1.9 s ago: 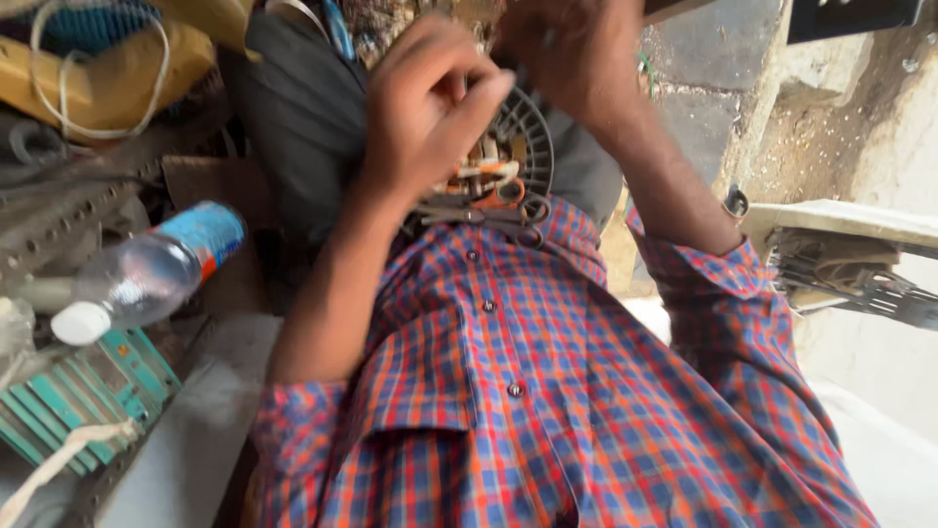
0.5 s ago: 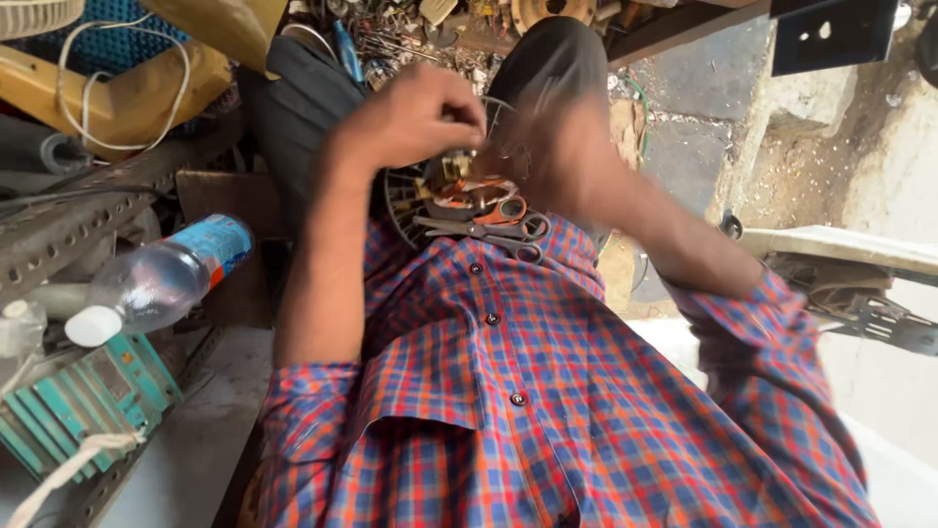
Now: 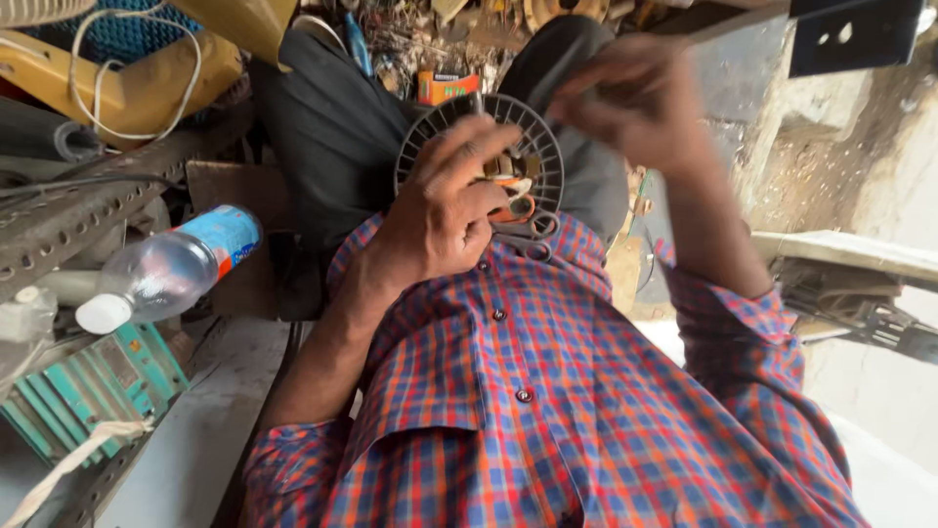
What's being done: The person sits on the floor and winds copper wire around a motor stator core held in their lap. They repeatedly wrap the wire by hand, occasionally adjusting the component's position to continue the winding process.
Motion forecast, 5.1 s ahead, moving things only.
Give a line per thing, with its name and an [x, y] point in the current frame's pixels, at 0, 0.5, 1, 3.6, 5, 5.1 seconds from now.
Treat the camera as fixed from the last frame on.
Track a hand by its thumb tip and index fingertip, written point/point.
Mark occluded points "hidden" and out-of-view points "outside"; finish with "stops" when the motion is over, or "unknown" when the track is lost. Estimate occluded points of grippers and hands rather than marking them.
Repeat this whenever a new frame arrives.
motor stator with metal shaft: [498, 167] [484, 168] [482, 172] [485, 173] [466, 157] [471, 161]
left hand: [478, 196]/[487, 199] [504, 125]/[498, 117] [480, 94]/[472, 92] [492, 182]/[494, 176] [454, 182]/[421, 123] [463, 180]/[438, 120]
right hand: [558, 109]/[557, 102] [505, 226]/[499, 215] [534, 230]/[529, 222] [529, 138]/[544, 133] [493, 180]/[494, 155] [504, 183]/[502, 158]

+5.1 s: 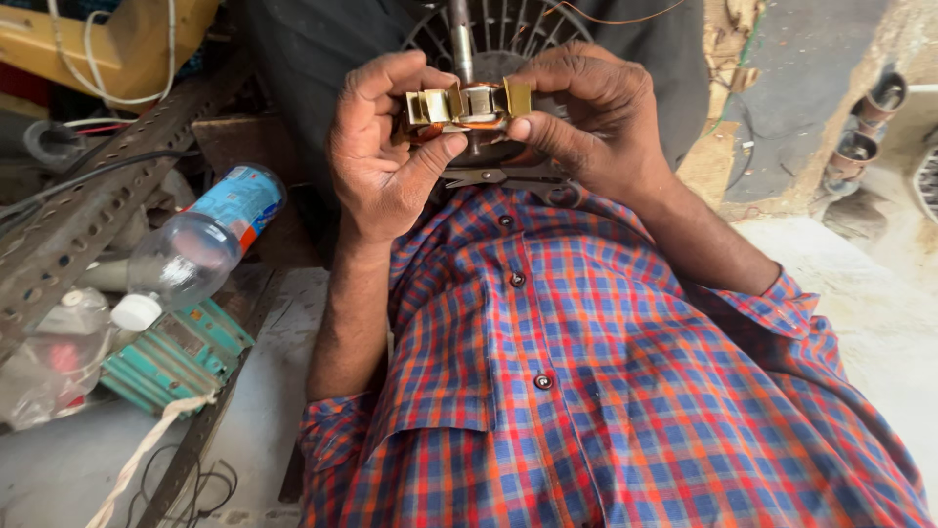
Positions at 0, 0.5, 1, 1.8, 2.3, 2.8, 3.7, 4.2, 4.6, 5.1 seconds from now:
motor stator with metal shaft: [469, 107] [485, 106] [493, 111] [473, 121] [467, 120] [497, 123] [468, 125] [478, 117] [511, 109] [507, 121]
thin copper wire: [616, 21] [616, 21] hidden hidden outside hidden hidden hidden hidden hidden
left hand: [466, 131]/[416, 55] [494, 140]/[450, 66] [490, 141]/[469, 105] [463, 54]/[469, 38] [525, 35]/[496, 32] [462, 62]/[459, 47] [481, 12]/[471, 8] [538, 32]/[494, 18] [500, 151]/[503, 153] [495, 147]/[505, 143]
right hand: [518, 129]/[515, 91] [549, 125]/[543, 91] [535, 109]/[506, 84] [554, 176]/[549, 170] [557, 43]/[539, 31] outside [545, 162]/[537, 151] [528, 0]/[534, 3] [557, 24]/[551, 17] [598, 158]/[580, 152]

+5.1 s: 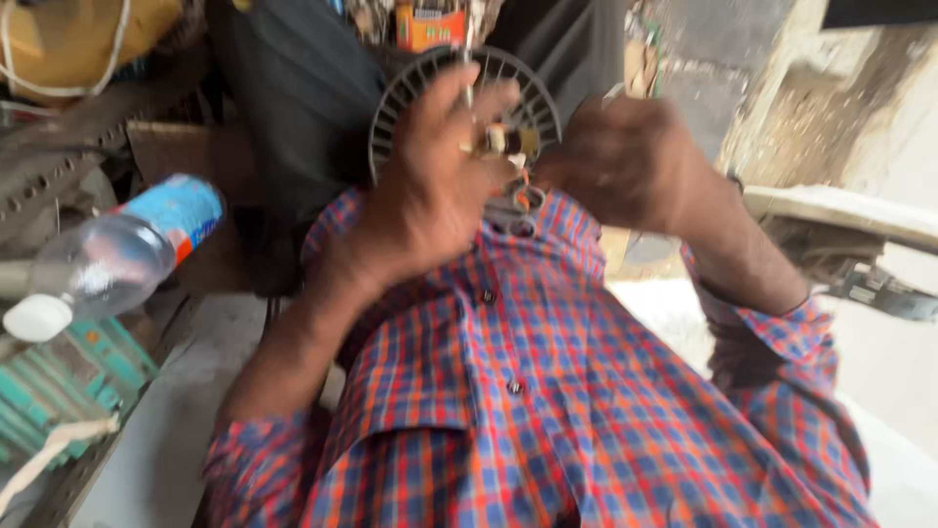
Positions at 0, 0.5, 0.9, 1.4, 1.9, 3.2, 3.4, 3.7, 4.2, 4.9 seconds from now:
motor stator with metal shaft: [495, 144] [476, 135] [470, 135] [464, 138] [460, 134] [464, 132] [444, 117] [506, 123] [524, 135] [496, 121]
thin copper wire: hidden [495, 16] [511, 15] [515, 5] [581, 73] [512, 83] [497, 86] [534, 142] [504, 57] [531, 102]
left hand: [485, 164]/[493, 162] [516, 74]/[482, 62] [489, 47]/[465, 54] [481, 57]/[466, 56] [474, 59]/[463, 55] [462, 53]/[457, 41] [448, 85]/[457, 74] [477, 159]/[497, 150] [498, 143]/[493, 93] [487, 149]/[489, 134]
right hand: [567, 185]/[556, 176] outside outside outside [701, 82]/[706, 78] [485, 35]/[495, 22] [480, 165]/[497, 156] [531, 203]/[533, 184] [507, 59]/[509, 50] [560, 108]/[562, 98]

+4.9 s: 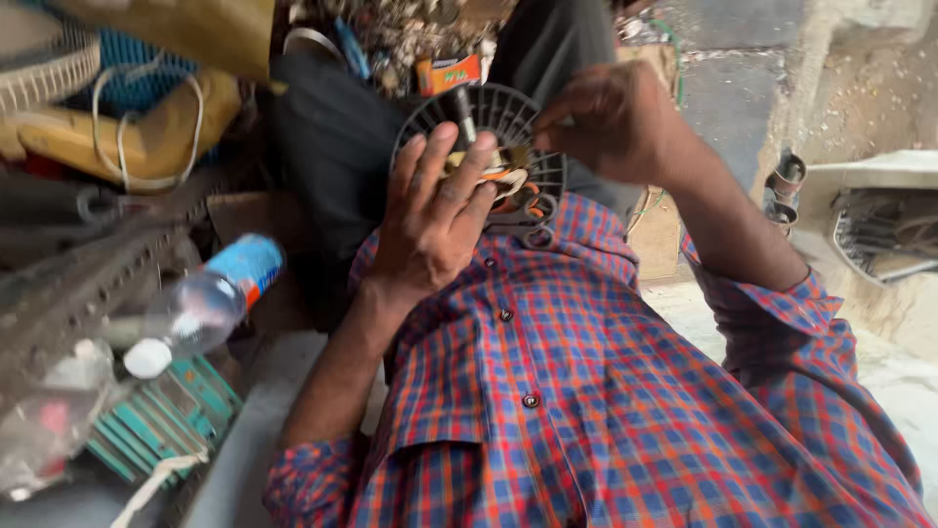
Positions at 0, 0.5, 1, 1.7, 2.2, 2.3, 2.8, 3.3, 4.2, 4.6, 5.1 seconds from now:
left hand: [489, 190]/[489, 176] [510, 95]/[492, 95] [486, 159]/[489, 144] [479, 114]/[469, 108] [485, 191]/[485, 191] [468, 135]/[464, 137] [485, 190]/[478, 187] [489, 165]/[486, 155] [464, 134]/[464, 134] [486, 154]/[485, 146] [492, 109]/[491, 105]
right hand: [555, 142]/[555, 132] [521, 59]/[515, 64] [500, 92]/[510, 82] [524, 76]/[520, 72] [512, 119]/[519, 112] [506, 70]/[519, 65] [526, 100]/[533, 87] [556, 189]/[553, 178] [515, 67]/[525, 60] [542, 228]/[527, 219] [526, 134]/[535, 124]

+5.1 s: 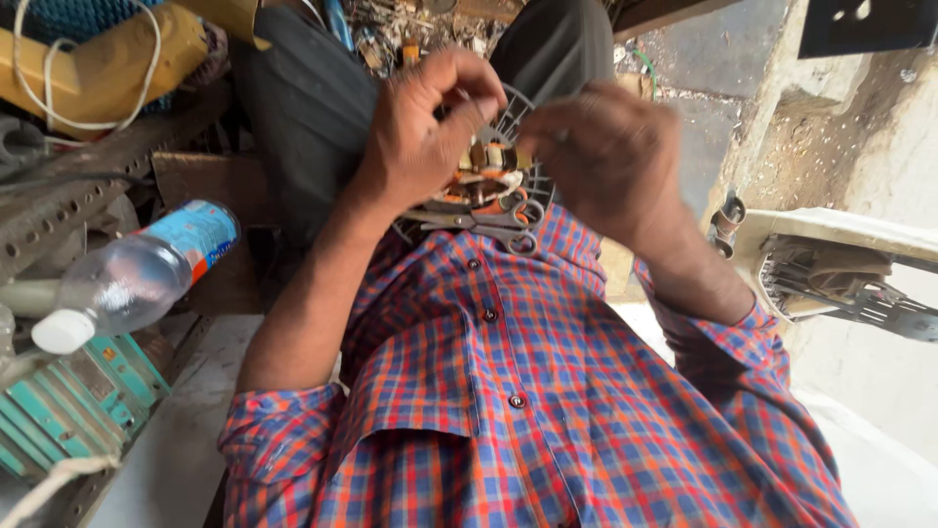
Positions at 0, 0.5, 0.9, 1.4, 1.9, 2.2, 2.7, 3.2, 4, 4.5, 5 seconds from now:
motor stator with metal shaft: [482, 169] [455, 162] [490, 156] [468, 159] [486, 160] [462, 170] [465, 157] [482, 163] [461, 163] [490, 157] [498, 141]
thin copper wire: [516, 129] hidden hidden hidden hidden hidden [490, 72] hidden hidden hidden hidden
left hand: [499, 101]/[499, 97] [475, 82]/[471, 79] [487, 168]/[487, 164] [508, 92]/[497, 80] [474, 106]/[461, 113] [483, 98]/[487, 92] [506, 108]/[490, 92] [498, 95]/[486, 91] [496, 107]/[484, 95] [507, 89]/[489, 82] [484, 170]/[483, 160]
right hand: [529, 133]/[542, 124] [486, 177]/[477, 162] [567, 270]/[542, 252] [519, 100]/[518, 86] [517, 61]/[511, 59] [519, 225]/[516, 217] [521, 109]/[513, 96] [507, 60]/[524, 48] [499, 132]/[505, 120] [520, 48]/[521, 48] [518, 89]/[529, 80]

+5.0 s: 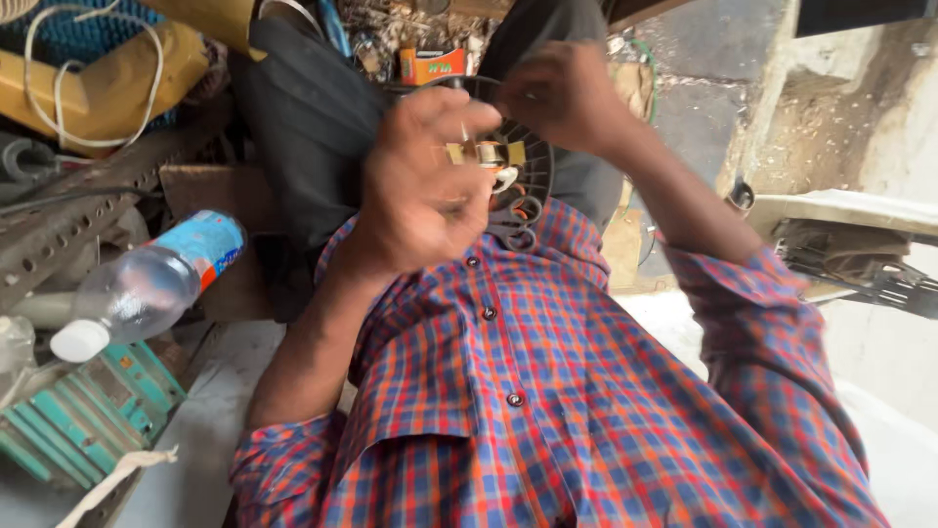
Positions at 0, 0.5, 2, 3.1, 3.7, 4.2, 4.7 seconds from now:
motor stator with metal shaft: [485, 158] [484, 175] [472, 185] [473, 184] [488, 180] [496, 171] [492, 168]
thin copper wire: hidden hidden hidden hidden [476, 92] [505, 175] [487, 136]
left hand: [474, 187]/[472, 177] [481, 195]/[481, 174] [457, 207]/[461, 186] [472, 127]/[474, 120] [486, 128]/[479, 109] [460, 207]/[477, 193] [487, 184]/[489, 173]
right hand: [505, 110]/[514, 101] [535, 177]/[536, 169] [533, 157]/[533, 151] [512, 234]/[514, 230] [494, 93]/[497, 83] [537, 199]/[534, 192] [504, 127]/[502, 116]

